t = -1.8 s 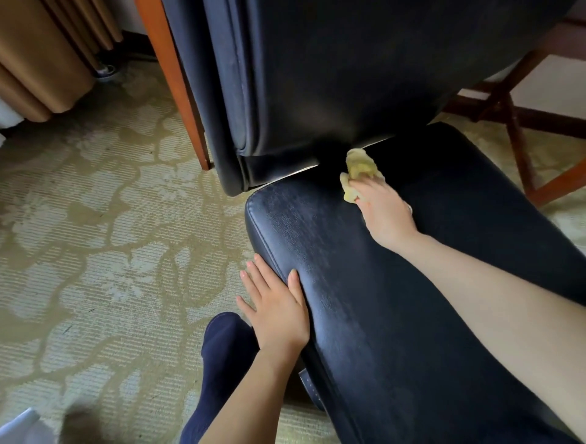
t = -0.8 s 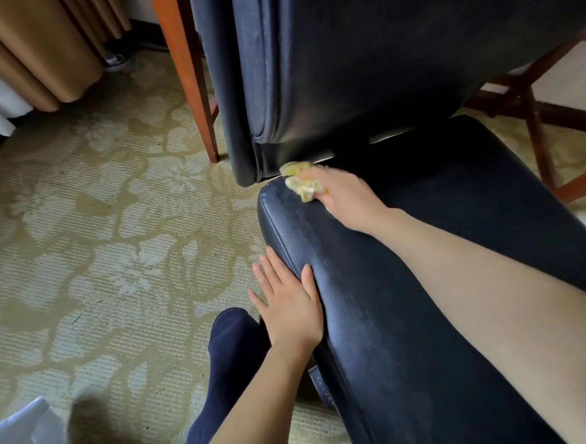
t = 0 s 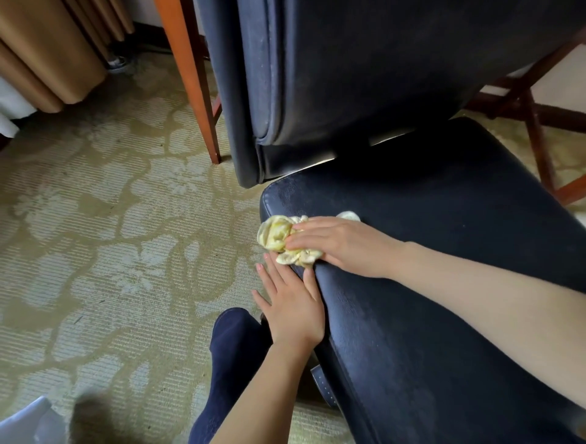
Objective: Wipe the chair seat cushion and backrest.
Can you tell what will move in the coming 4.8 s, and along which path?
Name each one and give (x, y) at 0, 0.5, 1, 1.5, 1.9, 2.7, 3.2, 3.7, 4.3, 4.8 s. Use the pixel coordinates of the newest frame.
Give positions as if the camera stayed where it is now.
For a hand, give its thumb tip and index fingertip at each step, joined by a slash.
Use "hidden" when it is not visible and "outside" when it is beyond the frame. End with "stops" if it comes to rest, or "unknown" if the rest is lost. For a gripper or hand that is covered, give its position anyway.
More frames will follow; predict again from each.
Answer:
yellow cleaning cloth: (285, 239) (263, 187) (292, 214) (363, 388) (336, 306) (281, 197) (329, 325) outside (546, 310) (380, 383)
black leather swivel chair: (412, 188) (412, 188) (412, 188) (412, 188) (412, 188) (412, 188) (412, 188) (417, 216) (405, 213) (409, 216)
left hand: (303, 268)/(267, 252) (304, 264)/(267, 246) (302, 265)/(268, 247) (313, 316)/(291, 284) (313, 314)/(291, 281) (321, 317)/(292, 280) (317, 349)/(309, 305) (358, 429)/(339, 366) (364, 419)/(341, 360) (337, 427)/(339, 358)
right hand: (310, 248)/(286, 239) (281, 194)/(260, 185) (315, 238)/(294, 220) (398, 424)/(365, 405) (366, 319)/(335, 303) (302, 215)/(282, 203) (362, 361)/(331, 340) outside (540, 338)/(528, 318) (412, 436)/(378, 403)

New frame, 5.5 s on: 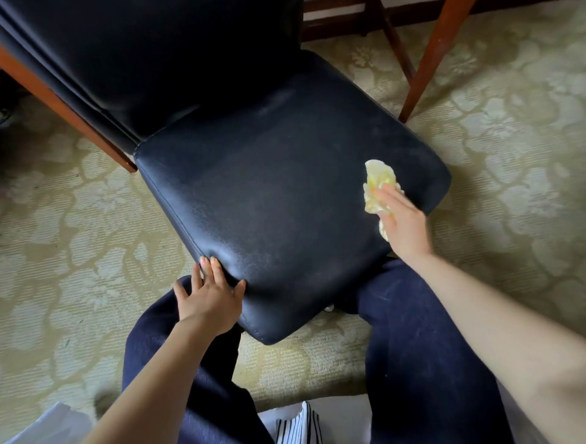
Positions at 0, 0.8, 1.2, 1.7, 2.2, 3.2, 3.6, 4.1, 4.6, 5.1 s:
yellow cleaning cloth: (379, 186) (338, 151) (255, 230) (374, 202) (372, 222) (318, 247) (391, 206) (373, 220) (291, 271) (325, 255)
black leather swivel chair: (261, 142) (264, 136) (264, 137) (265, 139) (268, 137) (275, 141) (272, 138) (269, 138) (282, 136) (291, 139)
left hand: (239, 278)/(210, 255) (217, 271)/(193, 251) (217, 271)/(192, 251) (232, 273)/(193, 251) (193, 284)/(195, 247) (175, 272)/(174, 236) (238, 284)/(229, 231) (272, 312)/(264, 263) (249, 307)/(229, 255) (246, 296)/(208, 258)
right hand: (382, 212)/(376, 191) (334, 174)/(328, 170) (272, 246)/(249, 234) (381, 226)/(370, 204) (360, 248)/(362, 229) (338, 274)/(318, 255) (386, 229)/(387, 206) (366, 249)/(360, 226) (313, 301)/(292, 287) (354, 275)/(331, 264)

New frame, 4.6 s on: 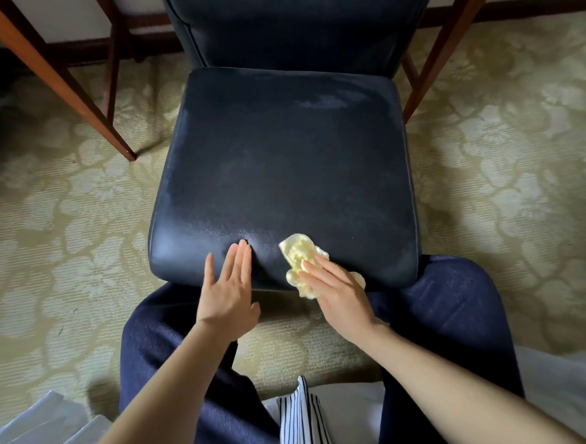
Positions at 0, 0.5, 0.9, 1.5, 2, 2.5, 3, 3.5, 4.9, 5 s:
yellow cleaning cloth: (302, 259) (336, 244) (358, 184) (284, 270) (313, 281) (345, 188) (256, 262) (344, 211) (398, 183) (408, 175)
black leather swivel chair: (291, 128) (302, 132) (301, 136) (310, 141) (319, 142) (316, 141) (328, 148) (336, 143) (346, 137) (345, 135)
left hand: (260, 293)/(243, 241) (257, 283)/(220, 243) (312, 297)/(266, 267) (270, 300)/(241, 260) (235, 292)/(219, 250) (222, 285)/(209, 244) (233, 266)/(215, 225) (315, 273)/(298, 231) (296, 277)/(279, 231) (297, 277)/(280, 232)
right hand: (323, 289)/(303, 274) (363, 264)/(342, 252) (356, 209)/(344, 191) (308, 286)/(291, 289) (344, 289)/(316, 289) (335, 208)/(328, 202) (274, 285)/(261, 289) (372, 232)/(352, 218) (402, 201)/(387, 183) (408, 189)/(394, 172)

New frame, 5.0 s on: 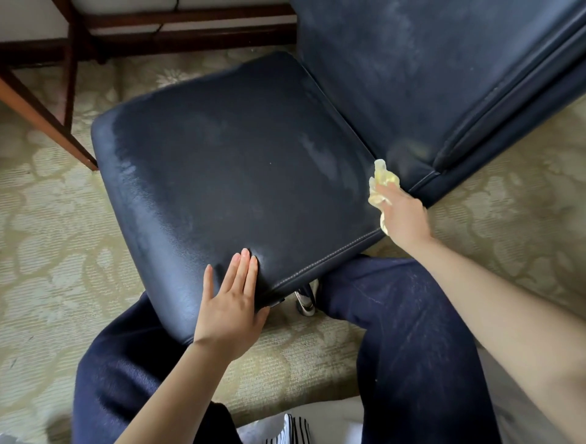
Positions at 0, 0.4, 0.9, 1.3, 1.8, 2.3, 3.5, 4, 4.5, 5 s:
yellow cleaning cloth: (382, 186) (347, 148) (267, 179) (358, 175) (367, 184) (292, 233) (331, 231) (296, 239) (291, 267) (359, 205)
black leather swivel chair: (316, 146) (316, 150) (314, 151) (318, 152) (320, 156) (323, 155) (317, 143) (303, 132) (285, 130) (263, 127)
left hand: (271, 297)/(250, 250) (272, 296)/(251, 249) (272, 296)/(248, 249) (268, 294)/(251, 247) (266, 292)/(246, 247) (253, 295)/(240, 246) (215, 323)/(202, 282) (280, 347)/(270, 300) (225, 320)/(229, 292) (159, 283)/(135, 253)
right hand: (382, 199)/(368, 182) (346, 166)/(333, 145) (291, 197)/(263, 194) (366, 191)/(349, 176) (373, 214)/(354, 183) (306, 261)/(274, 239) (344, 256)/(316, 228) (305, 269)/(279, 244) (318, 285)/(286, 273) (378, 228)/(354, 210)

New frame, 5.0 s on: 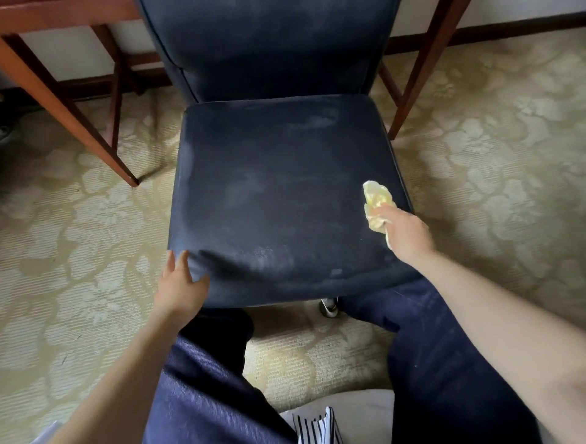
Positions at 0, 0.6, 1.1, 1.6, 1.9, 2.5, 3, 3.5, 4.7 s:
yellow cleaning cloth: (377, 204) (344, 213) (285, 257) (216, 222) outside (93, 136) (84, 149) outside outside
black leather swivel chair: (284, 142) (270, 143) (255, 146) (230, 122) (230, 122) (230, 122) (230, 122) (230, 122) (246, 110)
left hand: (204, 275)/(183, 249) (228, 296)/(231, 297) (295, 311)/(296, 307) (213, 223)/(208, 200) unknown
right hand: (396, 224)/(373, 208) (349, 244)/(333, 212) (280, 275)/(269, 256) (195, 168)/(199, 180) unknown

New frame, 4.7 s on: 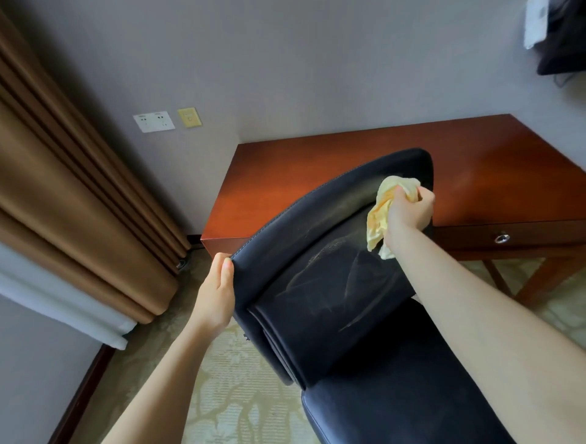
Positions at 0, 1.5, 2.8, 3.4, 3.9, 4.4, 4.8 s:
yellow cleaning cloth: (385, 211) (427, 208) (364, 193) (334, 231) (313, 269) (382, 238) (361, 253)
black leather swivel chair: (366, 311) (375, 312) (373, 311) (378, 310) (383, 308) (370, 313) (377, 313)
left hand: (228, 258)/(234, 274) (245, 219)/(248, 226) (237, 230)/(249, 246) (240, 227)/(254, 243) (274, 241)/(285, 215) (307, 239)/(326, 215) (306, 234)/(327, 214)
right hand: (397, 188)/(408, 183) (448, 191)/(449, 178) (364, 180)/(360, 171) (304, 234)/(299, 224) (285, 271)/(278, 269) (394, 228)/(397, 214) (348, 258)/(349, 245)

